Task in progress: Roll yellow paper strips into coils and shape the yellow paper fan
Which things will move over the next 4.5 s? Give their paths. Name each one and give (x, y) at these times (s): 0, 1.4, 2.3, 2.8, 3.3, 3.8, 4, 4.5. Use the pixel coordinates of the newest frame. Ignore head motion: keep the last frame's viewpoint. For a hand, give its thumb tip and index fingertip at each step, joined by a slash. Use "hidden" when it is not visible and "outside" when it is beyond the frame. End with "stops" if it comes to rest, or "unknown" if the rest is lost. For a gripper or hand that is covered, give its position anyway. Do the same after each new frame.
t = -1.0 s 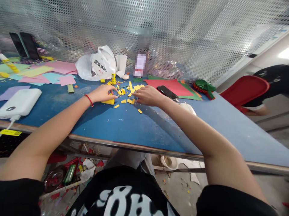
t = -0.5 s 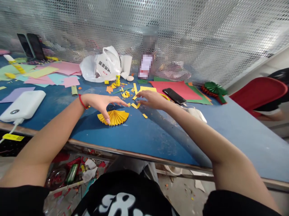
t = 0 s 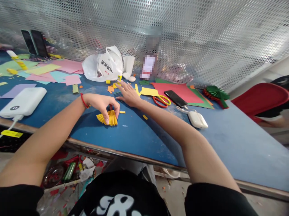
yellow pleated paper fan: (107, 118) (109, 136) (110, 143) (128, 129) (132, 125) (134, 129) (134, 130) (134, 131)
pile of small folded yellow paper pieces: hidden (93, 101) (110, 103) (117, 113) (123, 109) stops
pile of yellow paper scraps: (118, 86) (119, 88) (127, 93) stops
left hand: (110, 123)/(116, 119) (97, 89)/(99, 86) (118, 107)/(118, 106) (128, 113)/(129, 111) (142, 103)/(144, 103) (132, 112)/(148, 98) (129, 112)/(146, 104) (130, 118)/(130, 117)
right hand: (117, 97)/(116, 84) (119, 86)/(117, 78) (119, 152)/(107, 137) (132, 141)/(129, 122) (141, 113)/(134, 111) (141, 117)/(136, 112) (141, 115)/(136, 111) (141, 117)/(138, 114)

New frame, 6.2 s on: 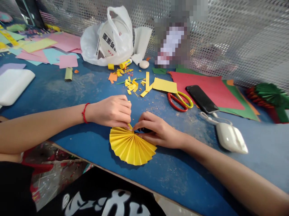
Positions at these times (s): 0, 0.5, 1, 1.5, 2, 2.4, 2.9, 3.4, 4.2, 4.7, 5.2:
yellow pleated paper fan: (132, 146) (132, 148) (129, 151) (131, 151) (130, 154) (130, 155) (130, 154) (130, 143) (129, 141) (125, 140) (133, 116)
left hand: (131, 126)/(125, 124) (127, 140)/(132, 131) (128, 137)/(125, 127) (124, 134)/(126, 136) (123, 134)/(123, 139) (132, 132)/(128, 127) (132, 130)/(125, 124) (129, 140)/(134, 129) (130, 138)/(136, 128) (135, 129)/(134, 126) (133, 104)/(137, 71)
right hand: (139, 134)/(132, 131) (138, 139)/(139, 134) (137, 138)/(133, 132) (138, 136)/(137, 136) (139, 137)/(135, 140) (137, 143)/(133, 139) (135, 143)/(132, 135) (136, 132)/(141, 133) (143, 131)/(147, 133) (140, 129)/(147, 132) (149, 120)/(155, 122)

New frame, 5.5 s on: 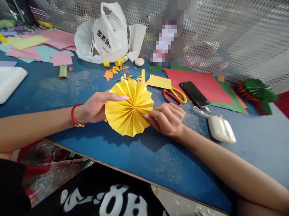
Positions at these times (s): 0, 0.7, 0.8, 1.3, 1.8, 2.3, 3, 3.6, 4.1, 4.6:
yellow pleated paper fan: (130, 108) (119, 117) (119, 119) (124, 121) (136, 116) (132, 109) (128, 105) (100, 75) (123, 98) (133, 98)
left hand: (126, 98)/(136, 97) (128, 105)/(146, 90) (130, 106)/(147, 92) (132, 93)/(135, 90) (142, 126)/(151, 119) (136, 111)/(144, 89) (136, 112)/(141, 118) (117, 79)/(104, 90) (127, 98)/(143, 93) (133, 104)/(138, 93)
right hand: (143, 115)/(150, 117) (144, 115)/(146, 103) (143, 116)/(147, 102) (131, 129)/(137, 102) (127, 121)/(135, 98) (132, 117)/(132, 97) (130, 122)/(131, 92) (138, 103)/(139, 95) (129, 116)/(132, 101) (137, 107)/(136, 111)

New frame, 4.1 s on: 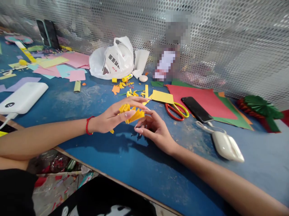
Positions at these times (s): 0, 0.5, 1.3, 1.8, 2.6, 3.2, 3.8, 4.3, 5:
yellow pleated paper fan: (132, 113) (140, 113) (136, 119) (144, 111) (138, 108) (148, 103) (147, 101) (148, 99) (141, 104)
left hand: (136, 114)/(150, 110) (140, 119)/(144, 108) (139, 118)/(139, 110) (136, 108)/(130, 107) (135, 104)/(130, 100) (135, 104)/(135, 86) (131, 98)/(126, 91) (132, 106)/(133, 97) (139, 114)/(137, 104)
right hand: (136, 130)/(139, 115) (143, 122)/(142, 124) (141, 123)/(144, 122) (154, 115)/(156, 113) (144, 122)/(147, 118) (149, 116)/(153, 114) (151, 114)/(156, 113) (156, 112)/(161, 114) (153, 113)/(163, 112)

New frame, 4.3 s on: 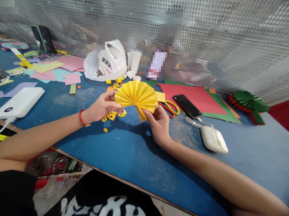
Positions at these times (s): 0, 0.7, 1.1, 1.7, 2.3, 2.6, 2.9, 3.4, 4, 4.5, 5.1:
yellow pleated paper fan: (136, 99) (130, 104) (133, 105) (133, 108) (132, 108) stops
left hand: (122, 106)/(123, 97) (128, 114)/(127, 104) (131, 117)/(133, 110) (129, 117)/(128, 117) (127, 114)/(125, 115) (128, 119)/(127, 112) (130, 121)/(129, 110) (131, 120)/(129, 110) (130, 119)/(128, 108) stops
right hand: (144, 110)/(149, 112) (141, 112)/(151, 110) (138, 114)/(145, 111) (138, 119)/(147, 110) (135, 119)/(146, 106) (135, 120)/(146, 106) (134, 121)/(145, 106) (133, 120)/(143, 105) (133, 119)/(141, 107) (131, 124)/(142, 106) (132, 123)/(141, 107)

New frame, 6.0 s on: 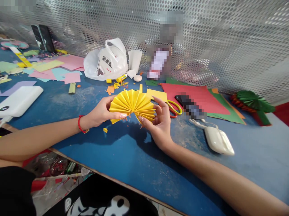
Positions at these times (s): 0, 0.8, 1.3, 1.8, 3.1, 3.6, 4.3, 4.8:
yellow pleated paper fan: (133, 106) (133, 106) (134, 109) (133, 110) (132, 126) (128, 135) (104, 146) (123, 131)
left hand: (126, 118)/(128, 106) (132, 117)/(128, 90) (134, 119)/(128, 94) (133, 122)/(130, 98) (128, 129)/(131, 115) (129, 149)/(136, 118) (99, 71)/(94, 65) (95, 60)/(89, 58)
right hand: (139, 117)/(153, 99) (140, 115)/(149, 104) (135, 119)/(142, 107) (135, 122)/(141, 110) (134, 135)/(137, 131) (121, 149)/(125, 142) (126, 147)/(123, 127) (126, 146)/(129, 139)

